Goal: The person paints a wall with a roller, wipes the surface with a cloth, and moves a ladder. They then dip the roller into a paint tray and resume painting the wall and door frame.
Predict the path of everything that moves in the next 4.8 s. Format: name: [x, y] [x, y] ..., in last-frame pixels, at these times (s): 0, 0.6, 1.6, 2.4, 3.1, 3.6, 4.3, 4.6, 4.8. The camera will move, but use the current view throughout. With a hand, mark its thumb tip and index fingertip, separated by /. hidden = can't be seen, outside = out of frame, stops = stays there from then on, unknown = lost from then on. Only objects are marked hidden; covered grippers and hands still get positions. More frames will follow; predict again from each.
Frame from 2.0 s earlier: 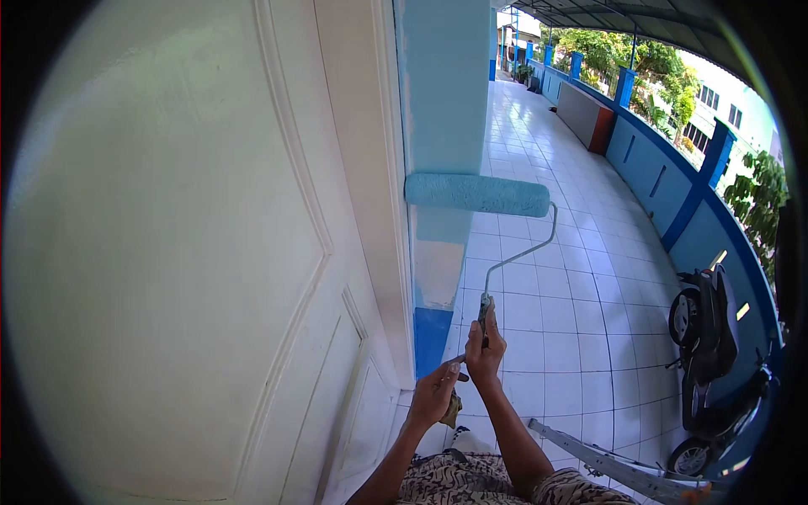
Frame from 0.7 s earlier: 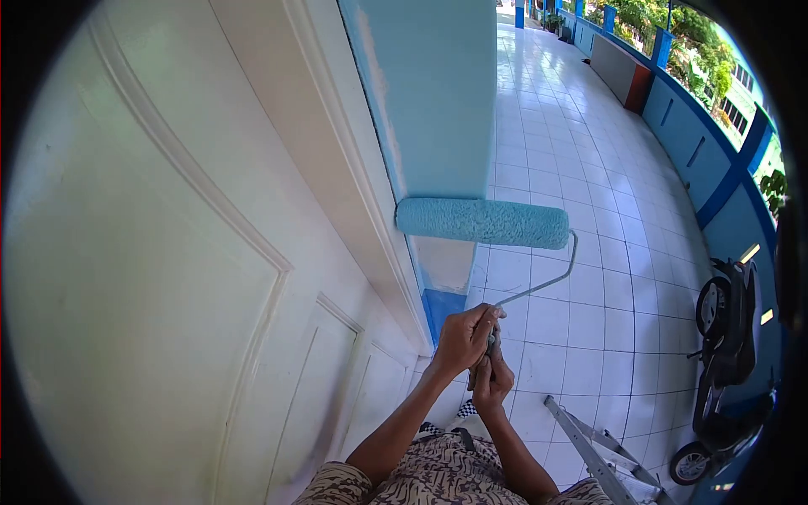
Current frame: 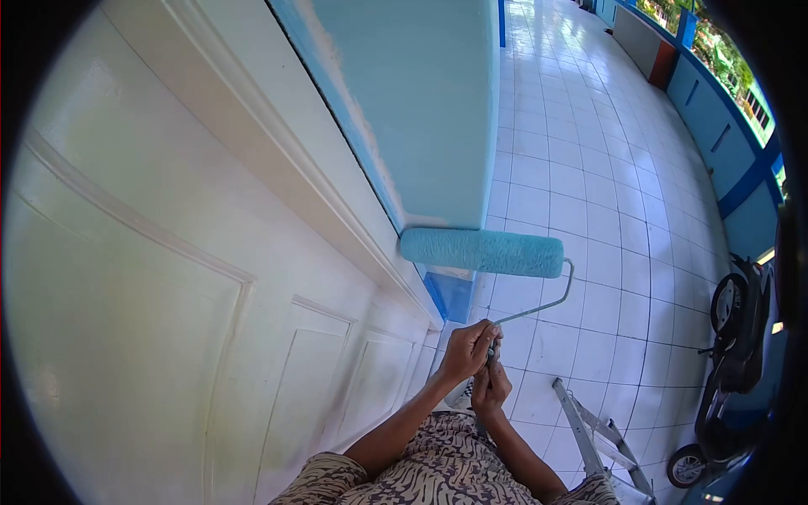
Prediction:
light blue paint roller: [482, 251] [484, 255] [485, 230] [467, 297] [455, 303] [447, 302] [434, 321] [452, 307] [460, 300]
crumpled yellow cloth: hidden hidden [454, 349] [420, 345] [422, 346] [420, 345] [421, 348] stops
left hand: [493, 326]/[496, 336] [477, 335]/[478, 344] [463, 327]/[471, 314] [421, 329]/[416, 316] [428, 333]/[415, 311] [426, 332]/[413, 311] [427, 333]/[414, 312] stops
right hand: [485, 368]/[488, 351] [462, 378]/[474, 358] [472, 353]/[481, 333] [467, 334]/[474, 322] [469, 333]/[478, 317] [469, 328]/[478, 312] [470, 320]/[486, 297] [468, 332]/[478, 315] [467, 340]/[474, 327]

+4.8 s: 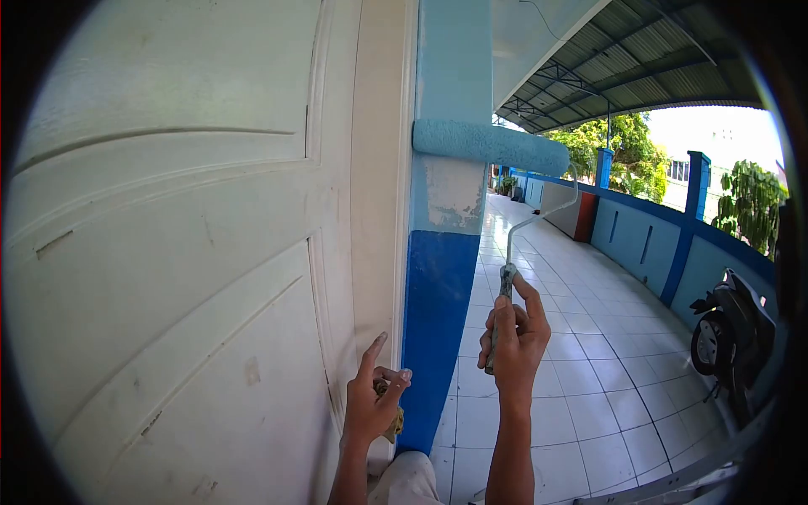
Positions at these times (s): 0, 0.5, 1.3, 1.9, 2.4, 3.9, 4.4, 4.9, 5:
light blue paint roller: [492, 145] [489, 165] [497, 163] [485, 193] [481, 215] [483, 175] [497, 66] [485, 149] [486, 130]
crumpled yellow cloth: [391, 415] [404, 431] [435, 445] [432, 448] [442, 457] [438, 460] [441, 462] [437, 465] [436, 466]
left hand: [407, 373]/[383, 337] [426, 394]/[406, 358] [456, 415]/[454, 395] [454, 417]/[451, 400] [452, 417]/[458, 406] [447, 420]/[458, 413] stops
right hand: [502, 299]/[507, 278] [496, 314]/[500, 294] [502, 318]/[506, 297] [495, 345]/[500, 323] [488, 364]/[494, 343] [497, 320]/[503, 299] [508, 174]/[516, 158] [496, 292]/[502, 271] [500, 273]/[506, 254]

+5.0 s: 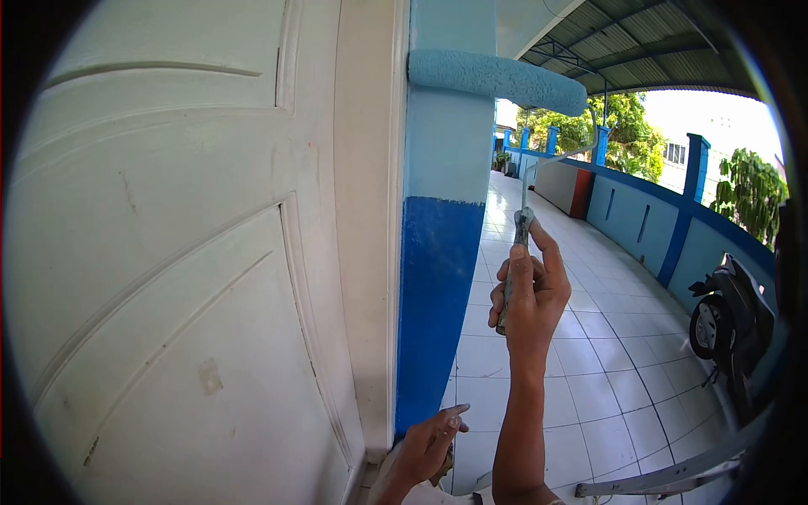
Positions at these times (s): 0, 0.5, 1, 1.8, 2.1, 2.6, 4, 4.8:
light blue paint roller: [499, 78] [498, 88] outside outside outside [506, 17] [499, 159] [494, 197]
crumpled yellow cloth: [443, 463] [452, 467] [459, 469] [464, 475] stops
left hand: [454, 419]/[464, 408] [465, 420]/[475, 410] [473, 425]/[482, 412] [481, 428]/[489, 416] [492, 428]/[499, 415] [487, 434]/[494, 422] [468, 435]/[480, 430] [469, 433]/[482, 428]
right hand: [518, 244]/[522, 221] [517, 258]/[523, 232] [528, 76]/[530, 65] [543, 109]/[545, 93] [538, 18]/[536, 11] [535, 166]/[538, 144] [503, 335]/[509, 312] [501, 365]/[509, 341]

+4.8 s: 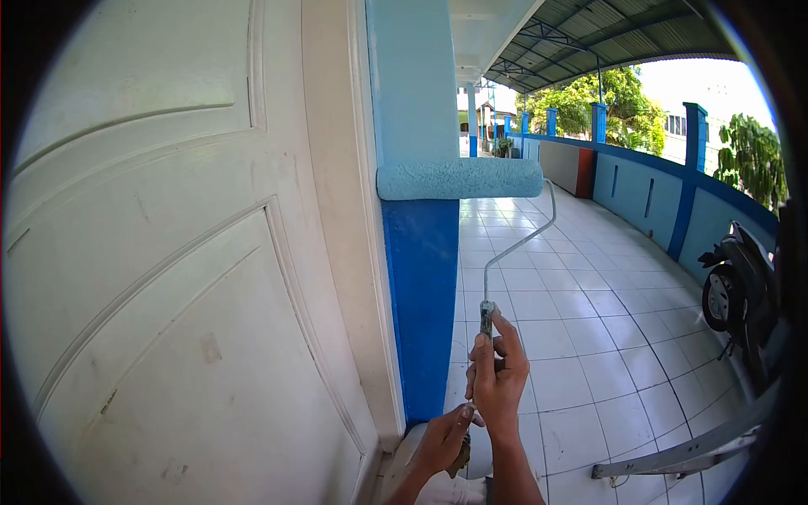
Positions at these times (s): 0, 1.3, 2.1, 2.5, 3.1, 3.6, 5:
light blue paint roller: [461, 179] [459, 173] [459, 189] [454, 91] [450, 53] [484, 26] outside
crumpled yellow cloth: [461, 453] [461, 449] [453, 446] [452, 450] [452, 446] [449, 451] [426, 449]
left hand: [463, 409]/[478, 405] [447, 404]/[475, 404] [439, 403]/[467, 404] [439, 406]/[467, 406] [439, 404]/[469, 405] [437, 402]/[461, 411] [408, 433]/[431, 430]
right hand: [482, 338]/[490, 315] [481, 335]/[490, 311] [478, 345]/[485, 321] [483, 260]/[489, 236] [486, 202]/[491, 180] [476, 91]/[479, 76] [507, 53]/[499, 46]

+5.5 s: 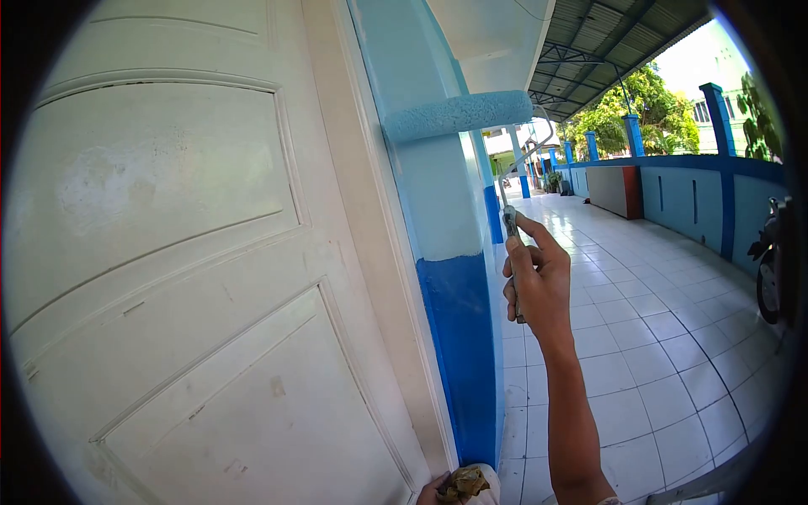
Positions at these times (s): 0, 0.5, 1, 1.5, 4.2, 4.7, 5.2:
light blue paint roller: [457, 115] outside [425, 28] [446, 52] hidden hidden [602, 423]
crumpled yellow cloth: [463, 485] [462, 480] [468, 484] [470, 484] hidden hidden [457, 373]
right hand: [512, 235]/[511, 215] [439, 21]/[441, 18] [478, 109]/[480, 94] [430, 22]/[433, 19] unknown

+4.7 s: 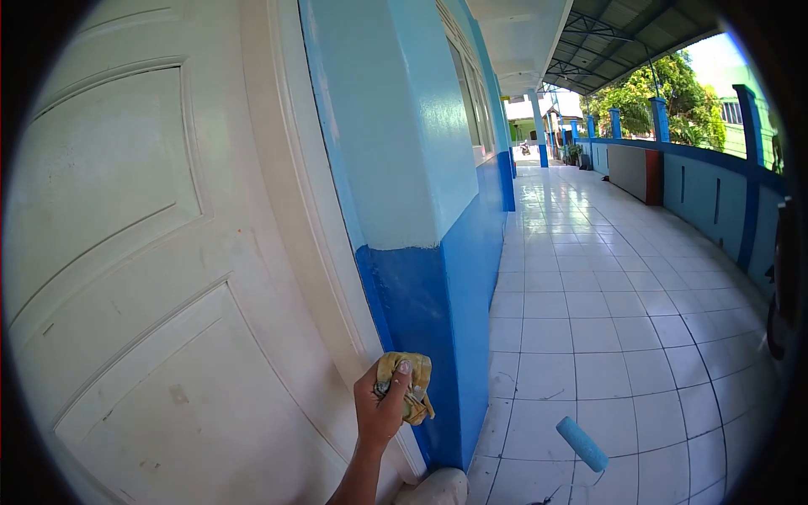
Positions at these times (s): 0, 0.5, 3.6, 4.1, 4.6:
light blue paint roller: hidden [582, 446] hidden hidden [597, 417]
crumpled yellow cloth: hidden [391, 397] hidden hidden [394, 282]

